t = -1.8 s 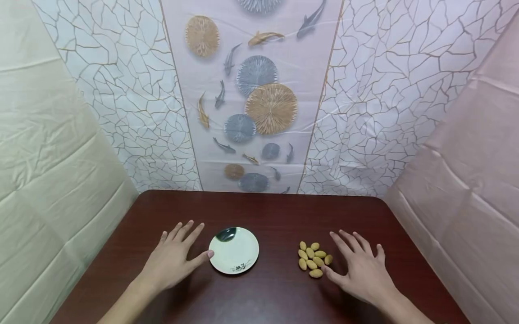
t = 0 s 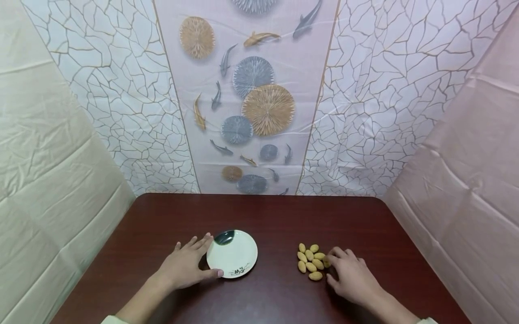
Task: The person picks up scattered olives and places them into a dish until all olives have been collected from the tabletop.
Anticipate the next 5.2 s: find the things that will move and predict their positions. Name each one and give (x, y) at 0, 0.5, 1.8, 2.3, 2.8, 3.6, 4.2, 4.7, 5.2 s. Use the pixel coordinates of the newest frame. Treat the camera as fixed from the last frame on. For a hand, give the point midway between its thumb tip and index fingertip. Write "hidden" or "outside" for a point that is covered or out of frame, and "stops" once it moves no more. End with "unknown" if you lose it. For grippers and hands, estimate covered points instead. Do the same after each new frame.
yellow-green olive: (327, 262) (329, 263) (316, 256) (288, 251) (265, 250) (237, 259) (210, 239) stops
right hand: (328, 268) (332, 266) (316, 257) (296, 252) (274, 252) (250, 259) (254, 259) (280, 259) (299, 261)

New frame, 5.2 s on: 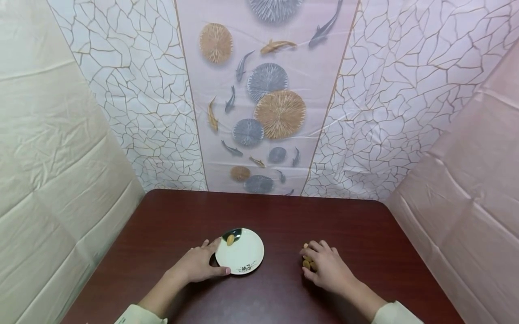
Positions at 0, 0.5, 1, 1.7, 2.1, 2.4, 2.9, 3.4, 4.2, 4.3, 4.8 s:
yellow-green olive: (307, 265) (307, 265) (304, 265) (290, 259) (284, 257) (281, 256) (270, 255) (262, 256) (246, 256) stops
right hand: (305, 260) (308, 263) (307, 264) (294, 261) (288, 259) (284, 258) (273, 256) (265, 257) (261, 256) (262, 257) (269, 259)

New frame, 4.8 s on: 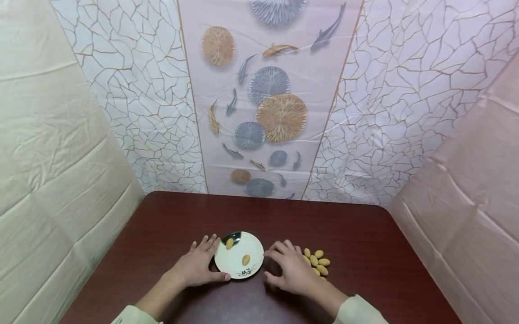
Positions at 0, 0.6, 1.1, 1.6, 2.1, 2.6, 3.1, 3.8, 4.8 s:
yellow-green olive: (315, 271) (315, 271) (315, 271) (315, 271) (315, 271) (315, 271) (315, 273) (308, 269) (272, 260)
right hand: (269, 263) (276, 263) (285, 263) (299, 262) (310, 263) (315, 268) (315, 273) (308, 270) (273, 260)

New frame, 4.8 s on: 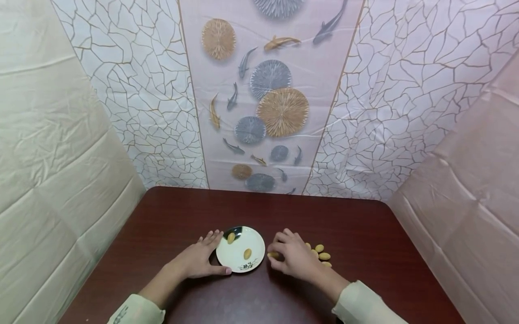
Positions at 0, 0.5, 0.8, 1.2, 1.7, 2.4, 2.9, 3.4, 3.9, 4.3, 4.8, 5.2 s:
yellow-green olive: (273, 255) (266, 254) (262, 253) (259, 253) (248, 258) stops
right hand: (274, 254) (267, 254) (263, 254) (260, 253) (269, 254) (291, 255) (303, 255) (306, 262) (305, 261) (309, 257) stops

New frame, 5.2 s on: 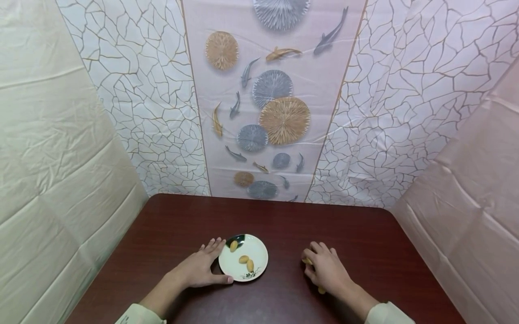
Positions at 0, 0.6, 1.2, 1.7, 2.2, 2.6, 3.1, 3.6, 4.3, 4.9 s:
yellow-green olive: (307, 260) (291, 257) (272, 258) (263, 260) (257, 263) (256, 264) (253, 269) stops
right hand: (309, 262) (293, 258) (276, 259) (266, 262) (261, 264) (259, 264) (259, 263) (266, 263) (291, 259) (305, 259)

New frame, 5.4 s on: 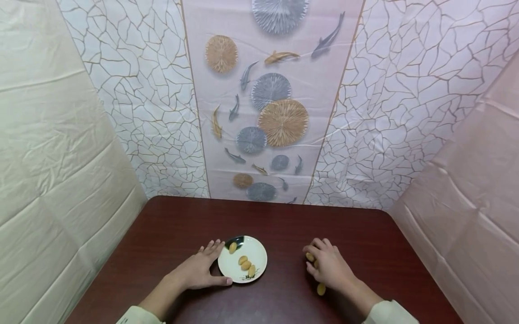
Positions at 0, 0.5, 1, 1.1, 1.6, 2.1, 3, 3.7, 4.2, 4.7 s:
yellow-green olive: (310, 257) (311, 257) (311, 256) (310, 256) (301, 257) (291, 256) (271, 259) (265, 259) (262, 258) (251, 258)
right hand: (309, 256) (311, 259) (311, 257) (310, 257) (303, 257) (293, 256) (273, 259) (267, 259) stops

